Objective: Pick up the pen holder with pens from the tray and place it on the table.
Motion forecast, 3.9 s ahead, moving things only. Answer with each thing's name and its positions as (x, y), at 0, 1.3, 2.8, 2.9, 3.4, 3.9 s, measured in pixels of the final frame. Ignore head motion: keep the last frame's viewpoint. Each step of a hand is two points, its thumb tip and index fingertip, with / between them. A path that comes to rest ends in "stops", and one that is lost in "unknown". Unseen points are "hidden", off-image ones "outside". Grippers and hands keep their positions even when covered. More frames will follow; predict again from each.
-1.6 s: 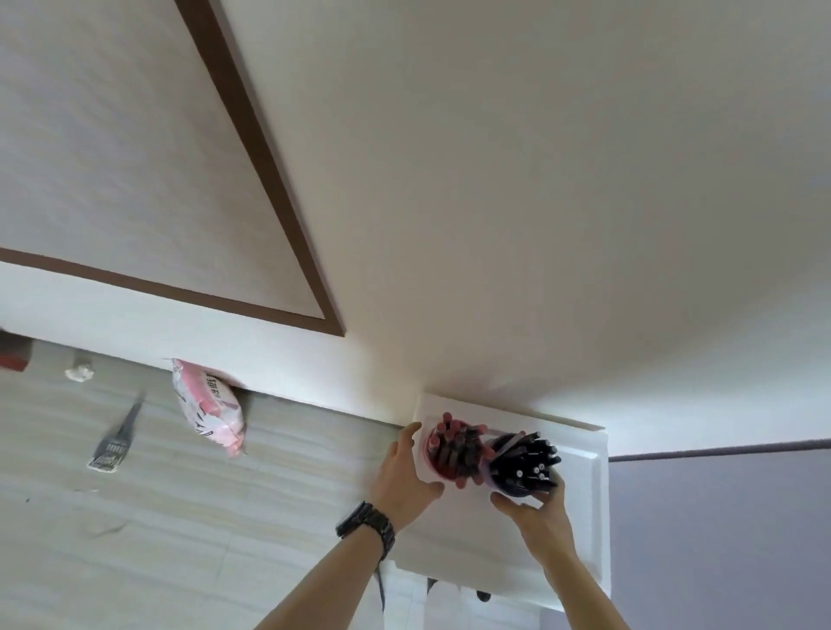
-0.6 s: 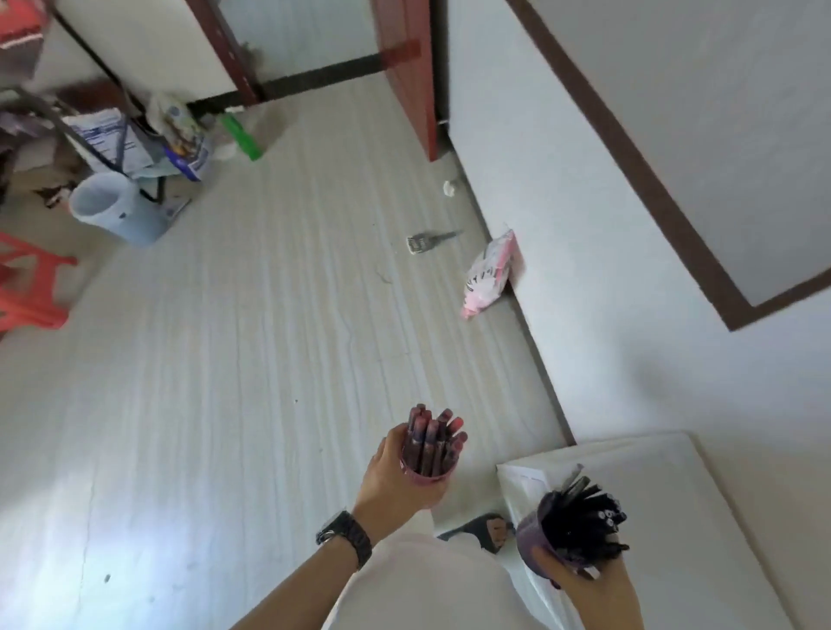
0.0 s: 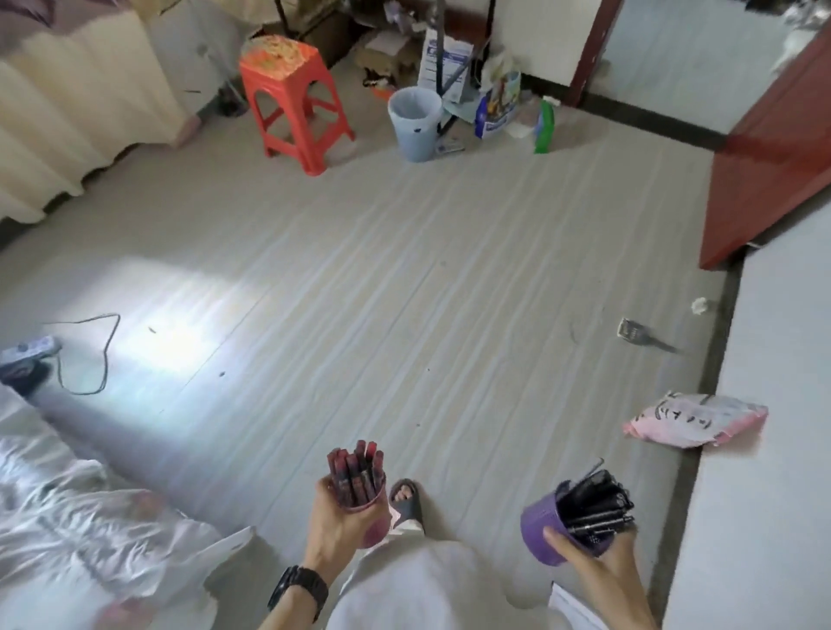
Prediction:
pink mesh pen holder: (365, 509) (338, 253) (296, 18) (290, 7) outside outside
purple mesh pen holder: (556, 526) (449, 209) (376, 14) (373, 9) outside outside
bunch of red markers: (356, 470) (321, 245) (285, 19) (282, 8) outside outside
bunch of black pens: (596, 504) (456, 194) (386, 12) (386, 7) outside outside
left hand: (385, 503)/(375, 489) (351, 234)/(330, 259) (301, 16)/(294, 11) (297, 6)/(289, 1) outside outside
right hand: (540, 548)/(582, 516) (437, 213)/(461, 196) (363, 7)/(387, 13) outside/(386, 10) outside outside

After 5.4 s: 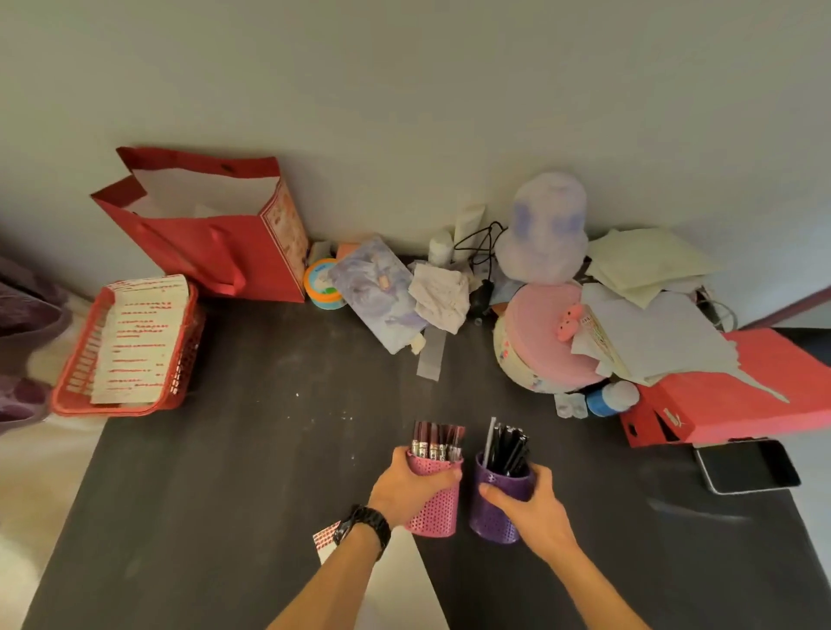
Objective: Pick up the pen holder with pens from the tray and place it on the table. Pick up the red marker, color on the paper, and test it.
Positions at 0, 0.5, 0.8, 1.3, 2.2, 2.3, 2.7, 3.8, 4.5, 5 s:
pink mesh pen holder: (434, 495) (452, 467) (444, 501) (405, 512) (216, 416) (221, 413) (234, 420) (231, 439) stops
purple mesh pen holder: (500, 500) (505, 470) (517, 501) (496, 526) (288, 404) (290, 401) (286, 409) (283, 430) stops
red marker: hidden hidden hidden (385, 440) (385, 440) (385, 440) (385, 440) (385, 440) (334, 525) (274, 525)
bunch of red markers: (438, 442) (444, 396) (448, 402) (450, 419) stops
bunch of black pens: (506, 448) (495, 411) (493, 420) (512, 428) stops
left hand: (462, 472)/(425, 455) (464, 427)/(452, 455) (462, 456)/(439, 489) (428, 470)/(411, 492) (255, 432)/(206, 402) (257, 427)/(207, 398) (257, 428)/(213, 402) (295, 541)/(295, 498) (287, 534)/(291, 494) (250, 538)/(260, 551)
right hand: (480, 493)/(517, 467) (488, 438)/(504, 457) (503, 468)/(513, 492) (480, 505)/(498, 502) (278, 438)/(302, 376) (280, 432)/(304, 373) (274, 432)/(313, 370) (355, 476)/(368, 457) (329, 519)/(337, 505) (270, 515)/(261, 514)

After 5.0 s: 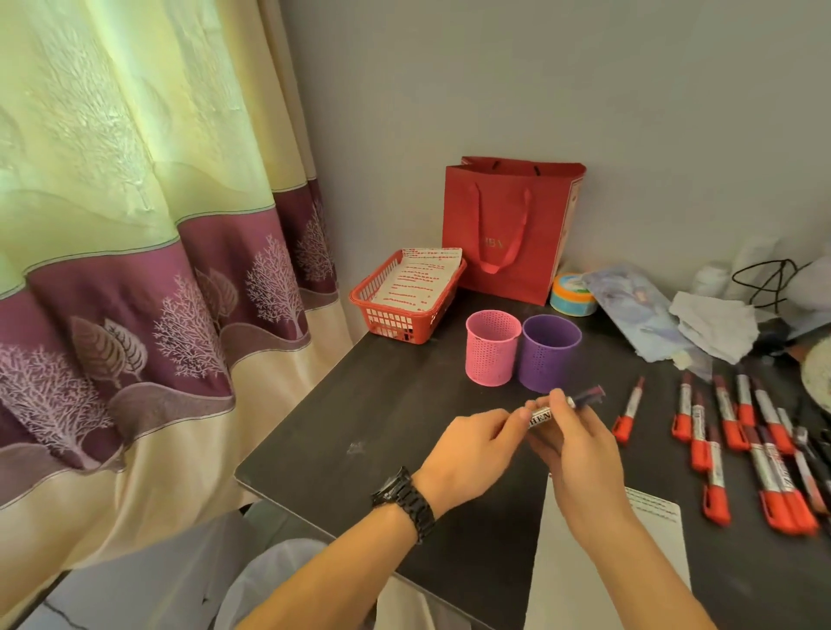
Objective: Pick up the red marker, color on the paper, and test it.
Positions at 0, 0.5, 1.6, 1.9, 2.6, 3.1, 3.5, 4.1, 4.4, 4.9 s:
red marker: (552, 410) (566, 458) (646, 431) (711, 406) (736, 520) (653, 501) (655, 502) (653, 527) stops
left hand: (526, 408)/(515, 450) (588, 463)/(542, 501) (666, 443)/(601, 462) (564, 457)/(552, 440) (596, 533)/(570, 471) (573, 533)/(559, 507) (578, 545)/(572, 522) (585, 557)/(560, 522) stops
right hand: (552, 394)/(538, 395) (587, 404)/(606, 445) (677, 365)/(700, 409) (777, 405)/(705, 401) (687, 471)/(671, 489) (612, 463)/(623, 495) (617, 464)/(619, 490) (610, 500)/(624, 530) (604, 499)/(618, 529) (602, 500)/(612, 527)

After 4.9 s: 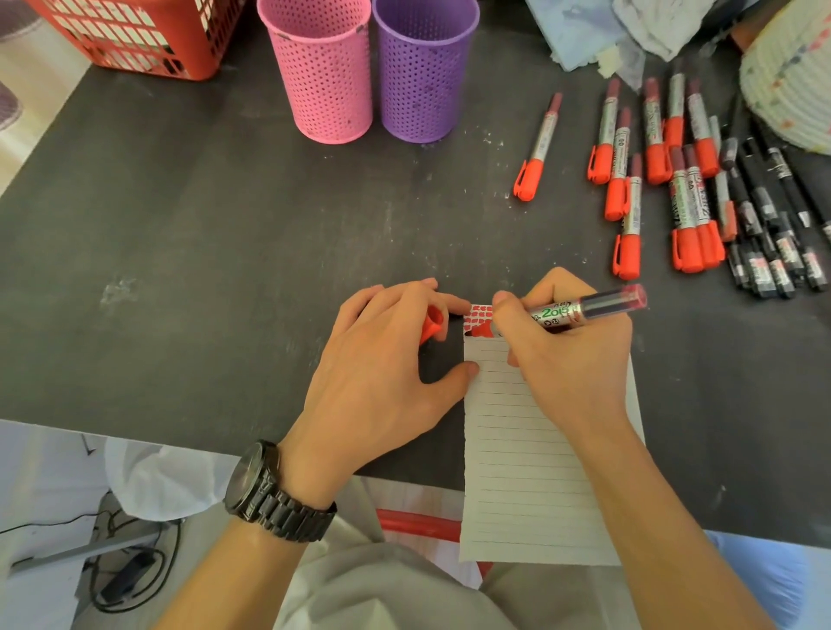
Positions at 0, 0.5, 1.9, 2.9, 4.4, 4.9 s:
red marker: (558, 313) (559, 314) (634, 300) (587, 316) (599, 363) (531, 484)
left hand: (480, 365)/(440, 337) (482, 367)/(443, 337) (484, 363)/(453, 334) (463, 307)/(462, 280) (532, 365)/(558, 303) (491, 230)/(542, 308)
right hand: (503, 289)/(514, 322) (506, 288)/(515, 320) (624, 285)/(586, 263) (649, 286)/(596, 321) (658, 404)/(592, 382) (585, 514)/(531, 483)

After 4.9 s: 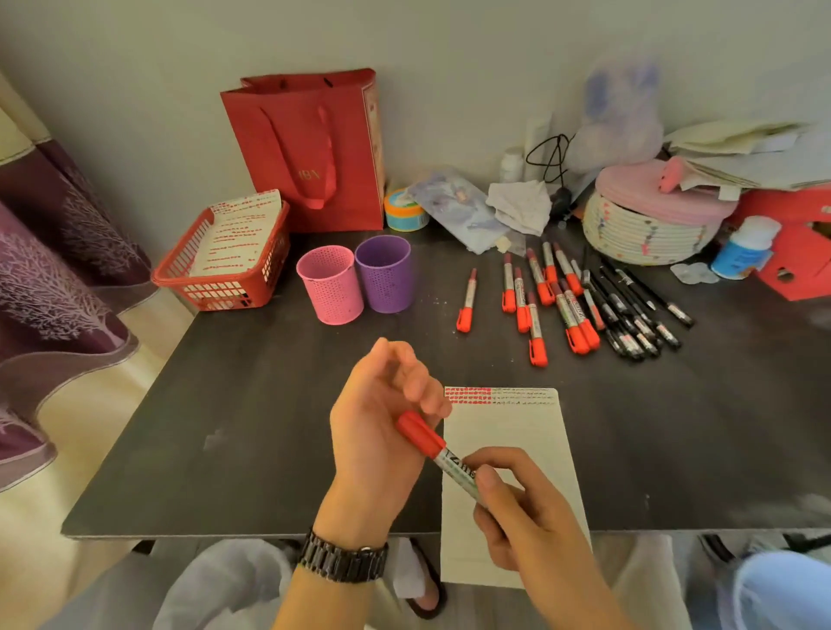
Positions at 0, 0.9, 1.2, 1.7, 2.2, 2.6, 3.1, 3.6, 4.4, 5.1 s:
red marker: (456, 468) (508, 487) (515, 474) (238, 446) stops
red marker: (467, 300) (467, 300) (467, 300) (467, 300) (467, 300) (467, 300) (468, 295) (437, 332) (498, 497) (497, 499)
left hand: (392, 344)/(417, 367) (461, 421)/(501, 442) (482, 503)/(489, 482) (220, 471)/(224, 464) (224, 475)/(214, 466) (430, 387)/(425, 351) (468, 321)/(468, 315) (409, 371)/(420, 352) (460, 483)/(470, 530) (471, 492)/(457, 545)
right hand: (479, 471)/(457, 469) (532, 497)/(515, 482) (505, 487)/(527, 430) (438, 447)/(453, 435) (443, 451)/(444, 433) (514, 434)/(512, 410) (523, 459)/(516, 433) (523, 444)/(519, 413) (536, 425)/(542, 472) (540, 399)/(570, 448)

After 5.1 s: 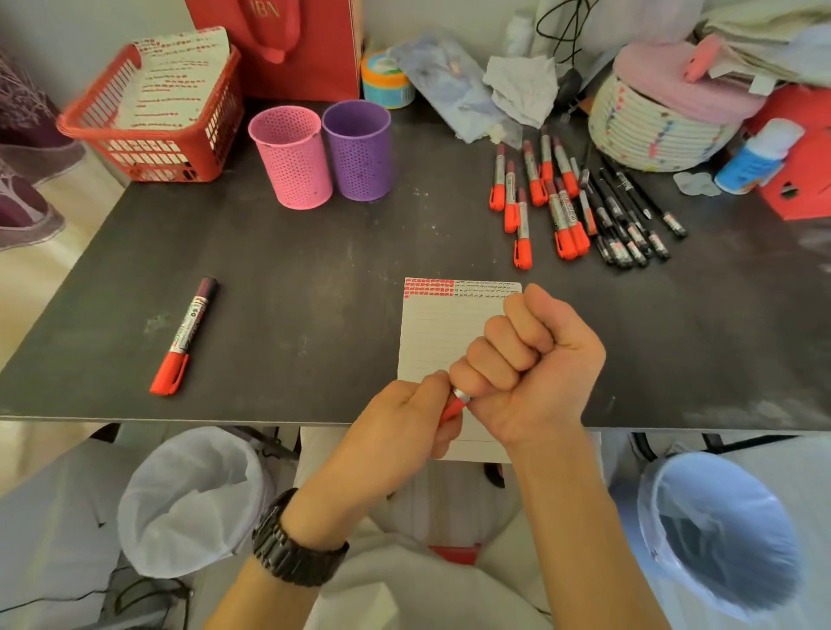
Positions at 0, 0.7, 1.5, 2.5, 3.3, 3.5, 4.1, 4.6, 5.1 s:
red marker: (470, 390) (523, 261) (467, 258) (457, 269) (457, 268) (457, 268) (459, 270) (495, 242) (560, 342)
left hand: (442, 384)/(424, 432) (405, 318)/(389, 289) (415, 322)/(402, 273) (409, 318)/(400, 275) (409, 318)/(401, 278) (409, 318)/(400, 279) (407, 316)/(400, 278) (412, 317)/(402, 271) (386, 321)/(373, 307)
right hand: (531, 287)/(556, 341) (577, 218)/(502, 245) (432, 247)/(446, 272) (427, 264)/(432, 283) (426, 264)/(430, 282) (427, 264)/(433, 283) (429, 265)/(435, 287) (465, 212)/(466, 241) (553, 329)/(538, 337)

